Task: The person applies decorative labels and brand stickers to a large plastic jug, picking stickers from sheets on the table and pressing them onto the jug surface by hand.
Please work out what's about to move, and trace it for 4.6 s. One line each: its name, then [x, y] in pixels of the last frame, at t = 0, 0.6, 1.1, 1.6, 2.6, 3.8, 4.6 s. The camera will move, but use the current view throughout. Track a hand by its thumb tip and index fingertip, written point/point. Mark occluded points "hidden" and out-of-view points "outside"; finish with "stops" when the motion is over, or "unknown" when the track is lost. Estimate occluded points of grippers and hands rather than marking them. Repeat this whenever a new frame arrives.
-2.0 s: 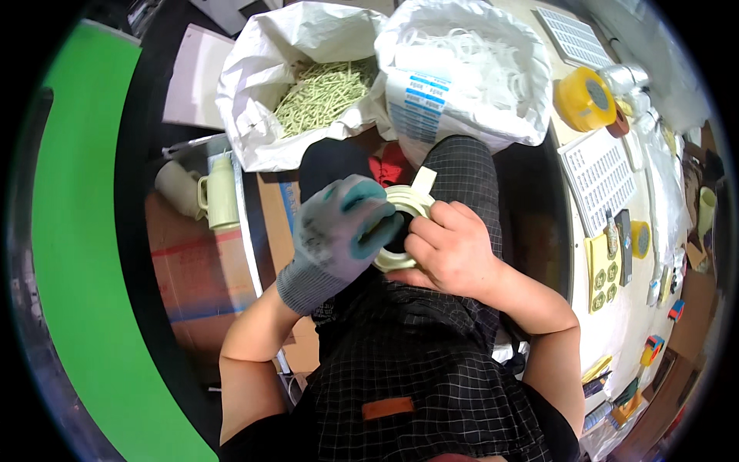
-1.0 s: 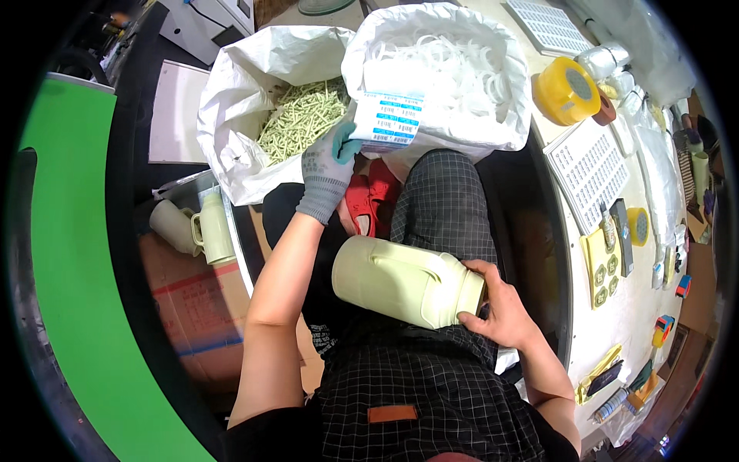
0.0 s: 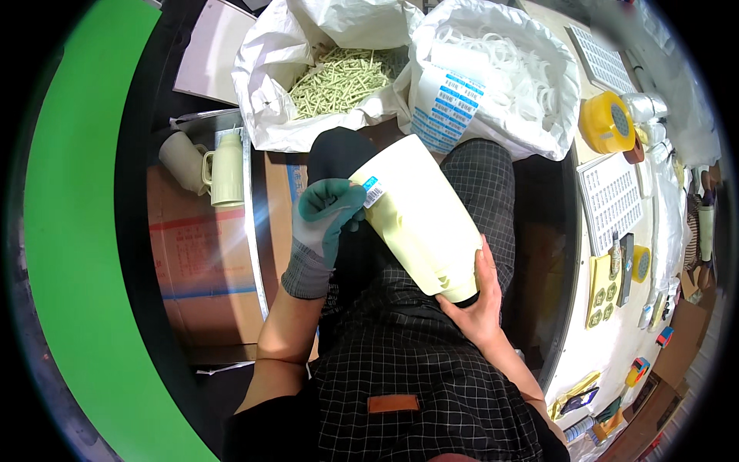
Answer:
pale green plastic jug: [418, 219] [447, 236] [428, 223] [435, 213] [446, 212] [435, 219] [464, 224]
small knife with wrapped handle: [615, 256] [615, 256] [615, 256] [611, 210] [530, 204] [476, 206] [606, 319]
small barcode sticker: [371, 192] hidden hidden hidden hidden hidden [467, 288]
clear brand logo sticker: hidden hidden hidden hidden [498, 202] [438, 205] hidden
left hand: [355, 191]/[356, 187] [362, 235]/[359, 206] [433, 241]/[444, 198] [554, 236]/[579, 206] [466, 244]/[478, 215] [421, 254]/[434, 231] [543, 207]/[557, 177]
right hand: [440, 293]/[477, 248] [503, 281]/[534, 205] [565, 212]/[572, 205] [605, 206]/[606, 205] [508, 204]/[517, 218] [448, 212]/[475, 200] [604, 305]/[602, 315]

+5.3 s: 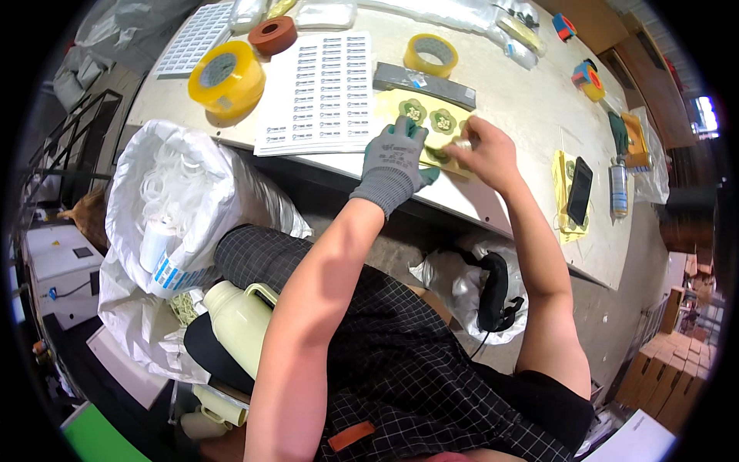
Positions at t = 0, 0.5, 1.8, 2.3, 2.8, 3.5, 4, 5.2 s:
pale green plastic jug: [245, 326] [245, 326] [249, 353] outside outside outside outside hidden
pale green plastic jug: [219, 404] [219, 404] [219, 404] [219, 404] [219, 404] [176, 388] [255, 386] [202, 367]
small knife with wrapped handle: [464, 143] [357, 209] [296, 363] outside hidden hidden [369, 113] [369, 113]
green flower-shaped sticker: [440, 151] [338, 250] [236, 355] hidden hidden hidden hidden hidden
left hand: [430, 172]/[420, 132] [393, 316]/[394, 285] [274, 380]/[257, 383] [301, 358]/[265, 349] [228, 388]/[224, 407] [212, 420]/[211, 409] [253, 414]/[217, 391] [231, 372]/[177, 392]
right hand: [445, 150]/[469, 142] [331, 227]/[361, 204] [307, 384]/[271, 355] outside [374, 103]/[384, 72] [214, 356]/[190, 307] [278, 400]/[225, 381] [168, 208]/[160, 206]

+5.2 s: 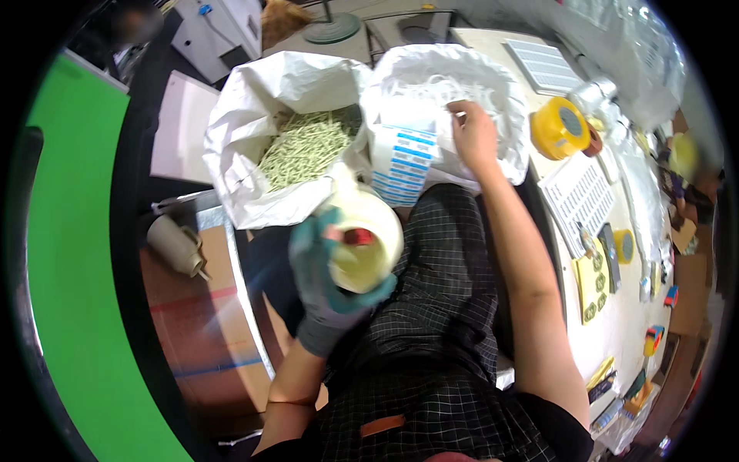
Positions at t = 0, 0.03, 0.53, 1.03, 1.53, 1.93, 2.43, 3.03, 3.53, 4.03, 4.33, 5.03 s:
pale green plastic jug: [360, 237] [368, 251] [412, 275] [416, 274] [415, 273] [384, 254] [397, 260] [403, 280] [433, 307] [412, 304] [417, 299] [401, 274]
small barcode sticker: hidden hidden hidden hidden hidden hidden hidden hidden hidden hidden [389, 138] [353, 260]
left hand: [386, 271]/[330, 224] [397, 284]/[348, 231] [430, 304]/[403, 247] [429, 297]/[410, 246] [421, 288]/[406, 250] [399, 299]/[390, 276] [393, 283]/[400, 258] [409, 272]/[408, 264] [441, 314]/[446, 288] [391, 145]/[384, 135] [382, 155]/[377, 146] [339, 264]/[332, 256]
right hand: [450, 119]/[446, 109] [453, 114]/[447, 105] [472, 125]/[473, 120] [474, 115]/[477, 110] [425, 272]/[426, 260] [406, 320]/[409, 288] [405, 309]/[417, 294] [414, 319]/[423, 301] [473, 344]/[493, 291] [469, 350]/[476, 292] [475, 347]/[477, 288] [433, 341]/[456, 298]

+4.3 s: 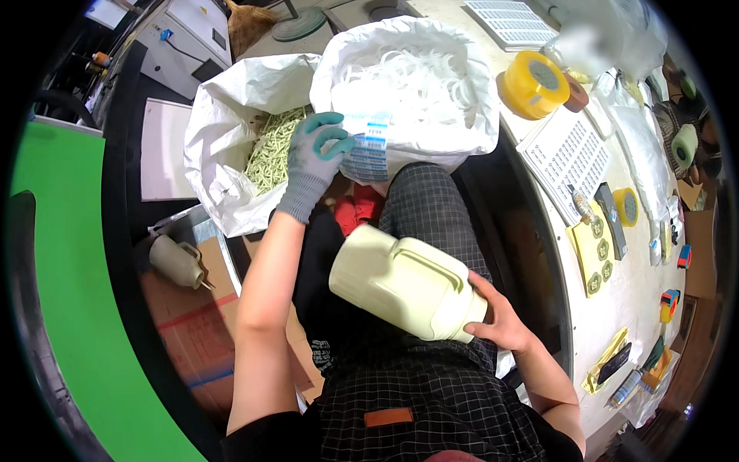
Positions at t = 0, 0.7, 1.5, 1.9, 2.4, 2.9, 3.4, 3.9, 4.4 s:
pale green plastic jug: [406, 285] [385, 261] [382, 283] [389, 259] [389, 259] [389, 259] [389, 259] [389, 260] [392, 265]
small knife with wrapped handle: [581, 204] [581, 204] [581, 204] [584, 205] [560, 173] [559, 171] [554, 175] [453, 235] [424, 244]
small barcode sticker: [353, 125] [326, 254] hidden hidden hidden hidden hidden hidden hidden
clear brand logo sticker: hidden hidden hidden hidden hidden hidden [537, 163] [425, 239] [397, 255]
left hand: [349, 143]/[342, 135] [311, 259]/[307, 251] [350, 299]/[338, 277] [446, 261]/[454, 232] [523, 216]/[534, 185] [525, 217]/[533, 186] [525, 229]/[528, 197] [394, 289]/[390, 267] [403, 305]/[396, 288]
right hand: [463, 335]/[465, 270] [423, 329]/[435, 284] [364, 228]/[374, 205] [576, 201]/[585, 190] [558, 167]/[564, 172] [557, 163]/[563, 168] [542, 160]/[551, 177] [435, 237]/[457, 241] [406, 251]/[430, 245]

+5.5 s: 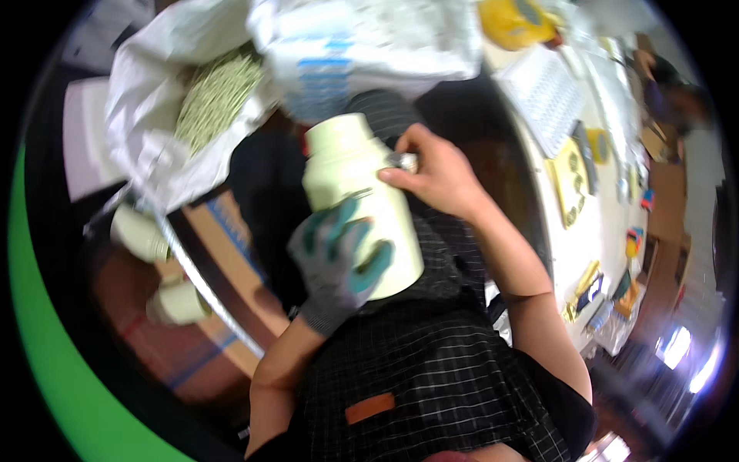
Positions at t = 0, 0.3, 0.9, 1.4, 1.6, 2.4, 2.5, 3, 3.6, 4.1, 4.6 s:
pale green plastic jug: [363, 206] [349, 226] [356, 203] stops
small knife with wrapped handle: [403, 162] [422, 218] [582, 189] [579, 177] hidden hidden hidden hidden [423, 235] [411, 239] [398, 258]
green flower-shaped sticker: hidden hidden [569, 155] [570, 157] [586, 180] [391, 215] [387, 216] [379, 233] [373, 213] [380, 228] [370, 238]
left hand: [376, 244]/[359, 215] [286, 135]/[289, 118] [530, 204]/[549, 173] [534, 208]/[546, 179] [539, 213]/[550, 177] [382, 232]/[351, 194] [373, 236]/[339, 191] [349, 230]/[332, 191] [331, 221]/[313, 195] [286, 218]/[262, 210] [345, 237]/[346, 232]
right hand: [378, 178]/[406, 159] [378, 224]/[388, 192] [564, 181]/[570, 180] [566, 175]/[570, 166] [598, 179]/[604, 170] [427, 232]/[407, 222] [425, 235]/[403, 227] [419, 247]/[394, 244] [369, 236]/[385, 180] [371, 240]/[378, 198] [362, 256]/[375, 209]

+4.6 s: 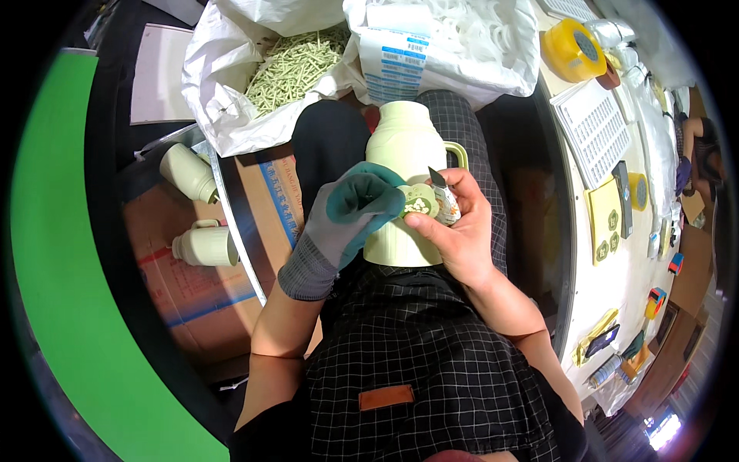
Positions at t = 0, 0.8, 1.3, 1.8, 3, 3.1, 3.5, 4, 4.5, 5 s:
pale green plastic jug: [405, 185] [405, 185] [408, 188] [409, 183] [602, 115] [669, 145] [667, 104] stops
pale green plastic jug: [206, 246] [206, 246] [206, 246] [206, 246] [206, 246] [206, 246] [190, 244] [182, 218] [414, 190] [371, 208]
small knife with wrapped handle: [445, 198] [440, 202] [465, 184] [451, 176] hidden hidden hidden [611, 210] stops
green flower-shaped sticker: [418, 202] [400, 196] [407, 194] [404, 191] hidden hidden hidden hidden hidden hidden
left hand: [395, 198]/[396, 197] [385, 207]/[373, 194] [405, 188]/[392, 188] [393, 190]/[363, 185] [444, 247]/[433, 176] [423, 218]/[397, 151] [218, 219]/[203, 250] [209, 227]/[198, 225] [377, 256]/[305, 176] [383, 241]/[369, 219]
right hand: [406, 216]/[427, 181] [407, 217]/[432, 184] [439, 191]/[450, 174] [416, 189]/[437, 164] [625, 183]/[642, 172] [662, 176]/[668, 174] [543, 152]/[563, 128] [344, 185]/[348, 121] [381, 226]/[419, 133] [364, 248]/[373, 167]

